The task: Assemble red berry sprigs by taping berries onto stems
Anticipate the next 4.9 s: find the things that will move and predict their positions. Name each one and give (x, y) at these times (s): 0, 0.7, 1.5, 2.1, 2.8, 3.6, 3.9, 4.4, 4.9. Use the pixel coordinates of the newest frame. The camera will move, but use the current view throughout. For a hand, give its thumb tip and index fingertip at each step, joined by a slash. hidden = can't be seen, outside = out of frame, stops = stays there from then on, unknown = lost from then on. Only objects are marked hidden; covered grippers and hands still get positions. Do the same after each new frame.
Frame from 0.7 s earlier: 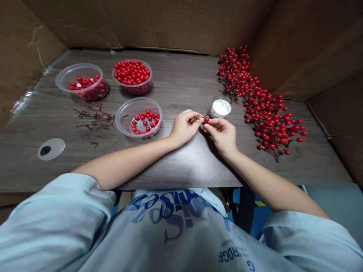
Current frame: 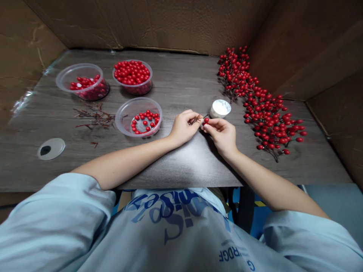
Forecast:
brown twig sprig with red berries: (203, 119) (203, 117) (218, 119) (229, 110) (225, 110) (226, 108) (227, 108) (225, 110) (227, 107)
left hand: (201, 120)/(202, 122) (201, 119)/(200, 122) (212, 122)/(214, 117) (223, 103)/(224, 102) (220, 101)/(222, 104) (219, 100)/(221, 103) (218, 100)/(221, 102) (218, 103)/(219, 106) (217, 99)/(219, 101)
right hand: (203, 125)/(205, 122) (203, 125)/(205, 123) (224, 116)/(222, 117) (236, 109)/(235, 110) (231, 107)/(230, 109) (232, 106)/(231, 108) (233, 107)/(231, 108) (230, 107)/(229, 110) (234, 104)/(231, 105)

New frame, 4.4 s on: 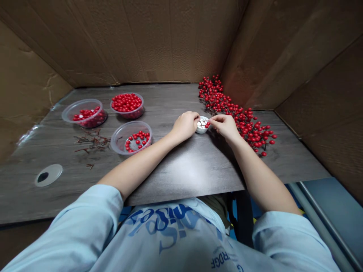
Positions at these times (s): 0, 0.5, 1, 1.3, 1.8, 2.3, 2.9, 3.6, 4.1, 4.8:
left hand: (198, 119)/(200, 121) (196, 116)/(199, 117) (198, 118)/(199, 120) (200, 119)/(200, 121) (197, 115)/(199, 117) (197, 116)/(199, 117) (197, 114)/(200, 115) (198, 112)/(201, 114) (199, 116)/(200, 118) (200, 116)/(201, 118)

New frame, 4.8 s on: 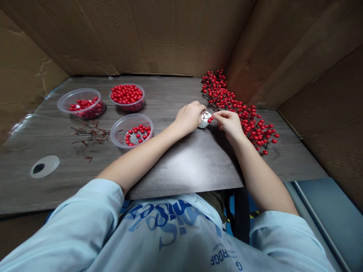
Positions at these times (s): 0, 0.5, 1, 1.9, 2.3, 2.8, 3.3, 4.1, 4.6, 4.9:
right hand: (212, 116)/(212, 117) (214, 115)/(213, 116) (212, 116)/(211, 117) (212, 118)/(211, 120) stops

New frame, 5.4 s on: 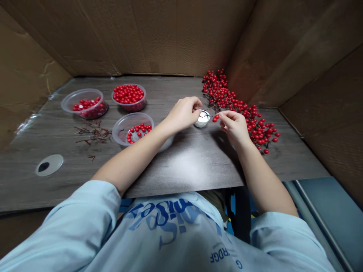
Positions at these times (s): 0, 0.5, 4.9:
left hand: (199, 111)/(201, 107) (202, 122)/(200, 123) unknown
right hand: (217, 115)/(216, 117) (213, 117)/(212, 121) (129, 129)/(125, 129)

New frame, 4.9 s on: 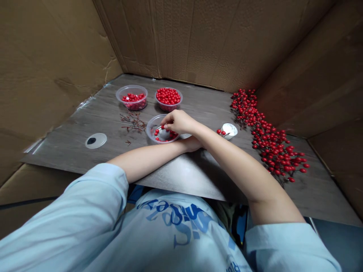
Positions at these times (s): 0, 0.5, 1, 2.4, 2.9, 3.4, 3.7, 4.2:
few loose red berries: (163, 127) (165, 129) (195, 127) (223, 138) (223, 139) (223, 139) (222, 140) hidden
right hand: (166, 127)/(161, 126) (167, 128)/(165, 128) (192, 120)/(191, 124) (223, 140)/(222, 136) (223, 141)/(222, 135) (222, 142)/(219, 137) (222, 142)/(218, 138) (219, 144)/(215, 141)

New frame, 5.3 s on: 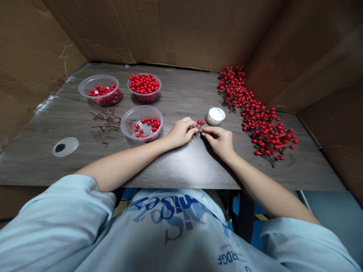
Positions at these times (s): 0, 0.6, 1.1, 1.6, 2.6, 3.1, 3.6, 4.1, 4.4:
left hand: (196, 129)/(196, 132) (196, 129)/(196, 132) (197, 130)/(197, 132) (196, 126)/(193, 129) (194, 123)/(193, 125) (195, 124)/(195, 125) stops

